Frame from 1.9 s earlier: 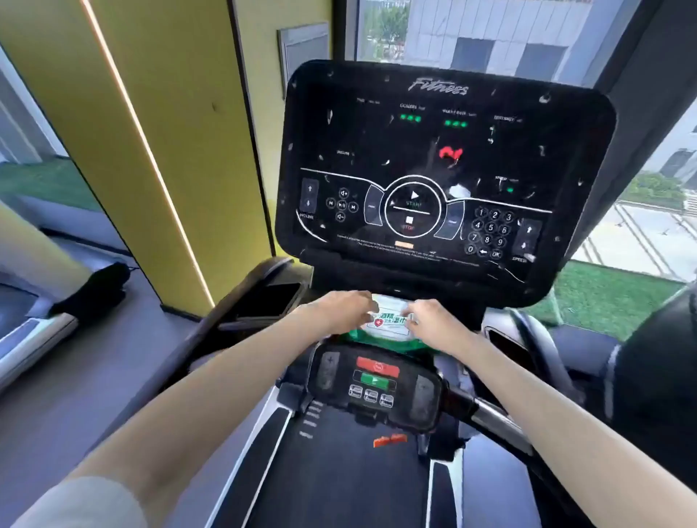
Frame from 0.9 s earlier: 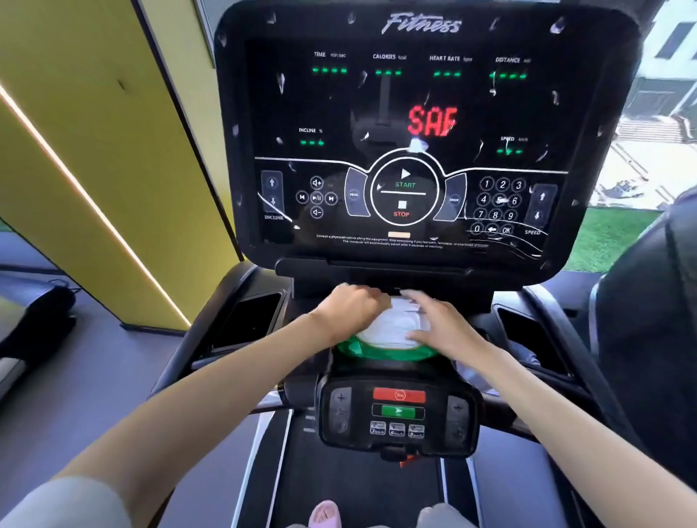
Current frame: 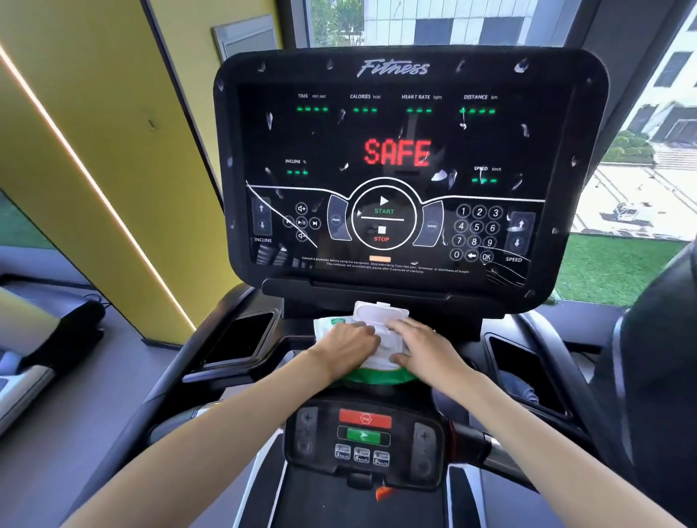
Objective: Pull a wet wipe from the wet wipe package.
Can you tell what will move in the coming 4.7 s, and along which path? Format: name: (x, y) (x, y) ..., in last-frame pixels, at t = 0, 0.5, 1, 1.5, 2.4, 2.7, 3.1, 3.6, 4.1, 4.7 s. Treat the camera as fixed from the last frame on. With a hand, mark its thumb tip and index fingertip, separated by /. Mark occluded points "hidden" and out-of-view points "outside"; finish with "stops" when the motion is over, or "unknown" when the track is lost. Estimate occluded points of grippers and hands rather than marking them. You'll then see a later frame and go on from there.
white wet wipe: hidden hidden (385, 336) (368, 332) (383, 332) (376, 330) (360, 315) (365, 261) (369, 252) (368, 236)
left hand: (360, 337)/(371, 334) (375, 335)/(382, 333) (379, 331)/(376, 330) (358, 322)/(358, 318) (335, 354)/(362, 344) (325, 345)/(357, 342) (361, 304)/(372, 279) (341, 224)/(361, 228) (339, 214)/(330, 220) (331, 200)/(337, 198)
right hand: (390, 354)/(384, 318) (405, 338)/(385, 317) (390, 342)/(389, 323) (383, 344)/(369, 316) (409, 315)/(384, 320) (398, 310)/(376, 317) (371, 292)/(358, 304) (411, 243)/(394, 240) (410, 214)/(390, 234) (424, 186)/(398, 185)

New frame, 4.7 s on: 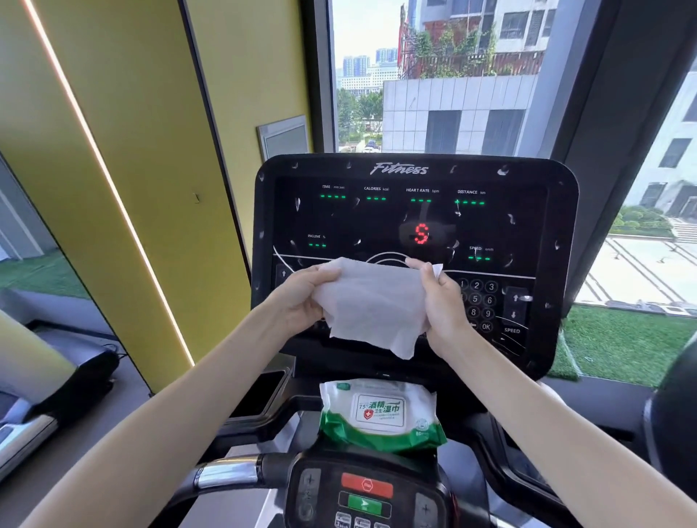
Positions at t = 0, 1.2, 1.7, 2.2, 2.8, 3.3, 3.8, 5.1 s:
white wet wipe: (375, 304) (357, 322) (367, 300) (359, 259) (360, 288) (373, 305) (370, 294) (383, 305)
left hand: (344, 271)/(349, 270) (370, 280)/(364, 276) (319, 245)/(329, 267) (335, 270)/(318, 219) (327, 269)/(339, 269) (370, 281)/(378, 291) (371, 273)/(363, 271) (375, 298)/(373, 294)
right hand: (423, 263)/(401, 261) (373, 271)/(382, 291) (397, 260)/(381, 264) (382, 282)/(382, 241) (400, 265)/(390, 259) (403, 277)/(378, 258) (397, 276)/(380, 279) (394, 296)/(385, 294)

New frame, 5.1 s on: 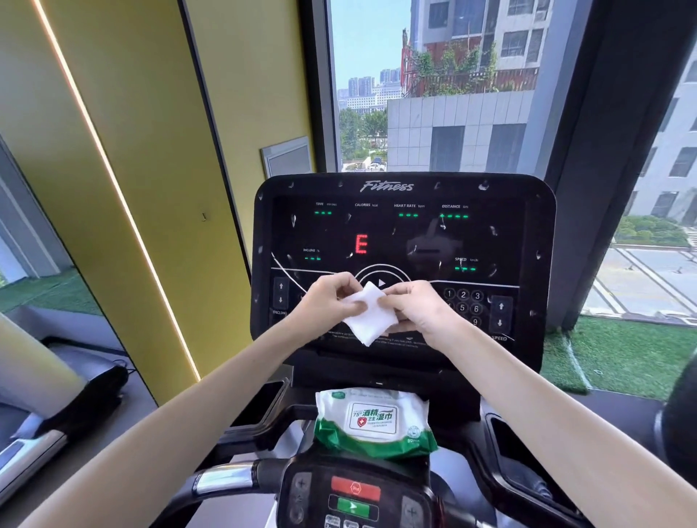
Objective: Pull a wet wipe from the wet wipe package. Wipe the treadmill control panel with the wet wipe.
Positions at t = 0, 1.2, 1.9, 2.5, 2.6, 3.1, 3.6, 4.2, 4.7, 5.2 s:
white wet wipe: (370, 314) (245, 196) (266, 195) (263, 192) (267, 206) (277, 232) (266, 218) (269, 262) (267, 240) (269, 252)
left hand: (362, 307)/(359, 303) (235, 199)/(236, 196) (259, 204)/(263, 198) (251, 202)/(260, 196) (251, 218)/(262, 210) (262, 237)/(272, 232) (255, 228)/(263, 223) (253, 263)/(263, 261) (251, 245)/(262, 243) (254, 258)/(264, 255)
right hand: (381, 305)/(373, 303) (305, 260)/(292, 223) (323, 280)/(308, 242) (317, 269)/(306, 236) (317, 269)/(306, 235) (308, 259)/(303, 233) (312, 263)/(303, 233) (310, 256)/(303, 232) (316, 267)/(303, 236) (323, 274)/(304, 238)

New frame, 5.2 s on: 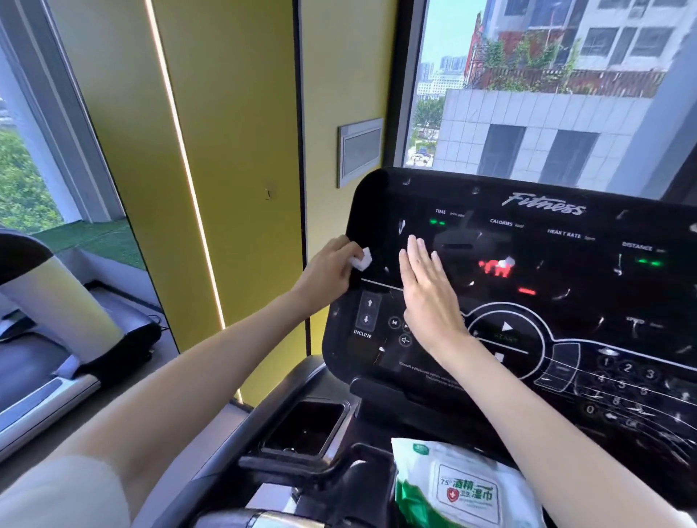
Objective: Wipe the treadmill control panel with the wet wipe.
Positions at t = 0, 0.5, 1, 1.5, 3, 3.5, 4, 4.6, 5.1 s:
white wet wipe: (362, 259) (358, 297) (346, 330) (341, 320) (349, 364) (331, 359) (339, 364) (330, 306) (368, 189)
left hand: (342, 263)/(355, 261) (334, 301)/(351, 297) (322, 333)/(343, 327) (320, 319)/(336, 319) (329, 375)/(343, 367) (326, 367)/(335, 359) (325, 376)/(337, 369) (327, 318)/(331, 313) (360, 200)/(364, 192)
right hand: (428, 300)/(412, 251) (408, 337)/(404, 309) (397, 345)/(401, 312) (394, 342)/(400, 308) (374, 371)/(383, 331) (383, 370)/(383, 331) (383, 370)/(383, 332) (384, 371)/(384, 331) (426, 297)/(426, 255)

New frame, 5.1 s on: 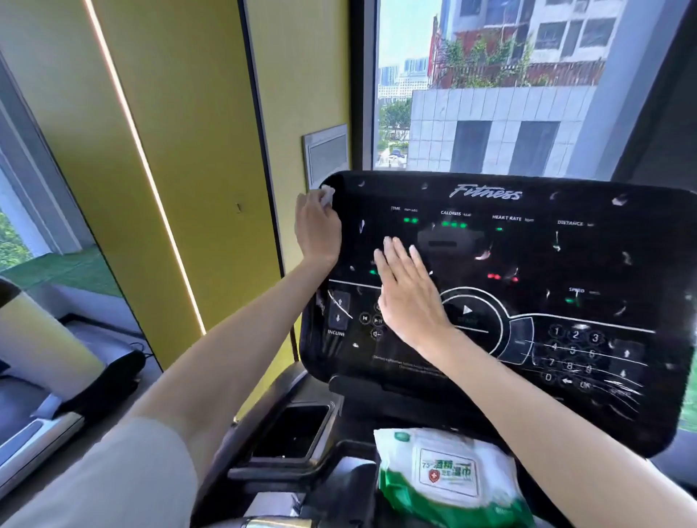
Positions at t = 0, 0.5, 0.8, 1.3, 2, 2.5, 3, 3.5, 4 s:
white wet wipe: (326, 195) (332, 174) (332, 173) (386, 173) (421, 168) (388, 166) (451, 174) (420, 166) (508, 179)
left hand: (320, 205)/(323, 198) (332, 182)/(339, 184) (335, 176)/(344, 186) (384, 184)/(386, 181) (413, 180)/(419, 182) (389, 174)/(399, 177) (449, 183)/(452, 174) (423, 171)/(424, 174) (495, 193)/(505, 176)
right hand: (390, 291)/(386, 252) (413, 246)/(412, 218) (413, 247)/(411, 217) (411, 248)/(410, 217) (473, 240)/(463, 189) (479, 253)/(463, 204) (518, 256)/(501, 202) (540, 260)/(518, 209) (538, 264)/(528, 214)

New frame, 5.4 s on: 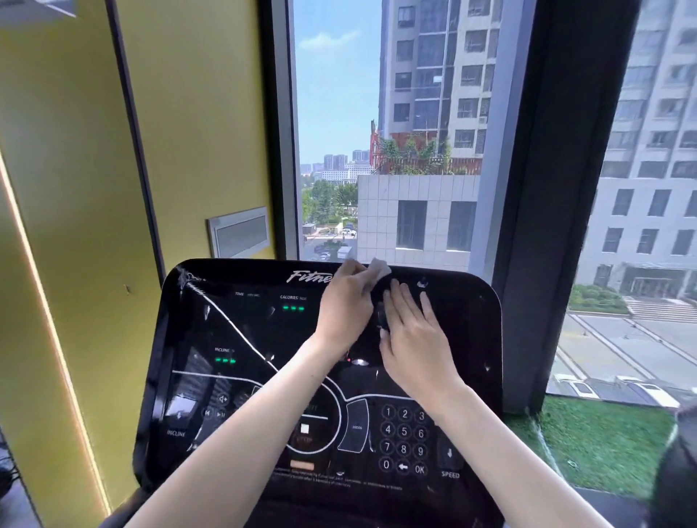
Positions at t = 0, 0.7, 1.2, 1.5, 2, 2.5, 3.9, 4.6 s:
white wet wipe: (377, 270) (341, 255) (429, 272) (448, 274) (453, 273) (453, 259) (481, 280) (511, 352)
left hand: (367, 277)/(378, 265) (346, 266)/(347, 248) (414, 277)/(425, 269) (431, 278)/(439, 272) (436, 277)/(442, 271) (441, 276)/(456, 263) (463, 290)/(480, 282) (485, 347)/(505, 352)
right hand: (387, 331)/(393, 293) (433, 341)/(444, 303) (441, 344)/(447, 309) (448, 346)/(448, 306) (450, 350)/(445, 306) (492, 365)/(483, 320) (520, 389)/(507, 339) (508, 415)/(495, 368)

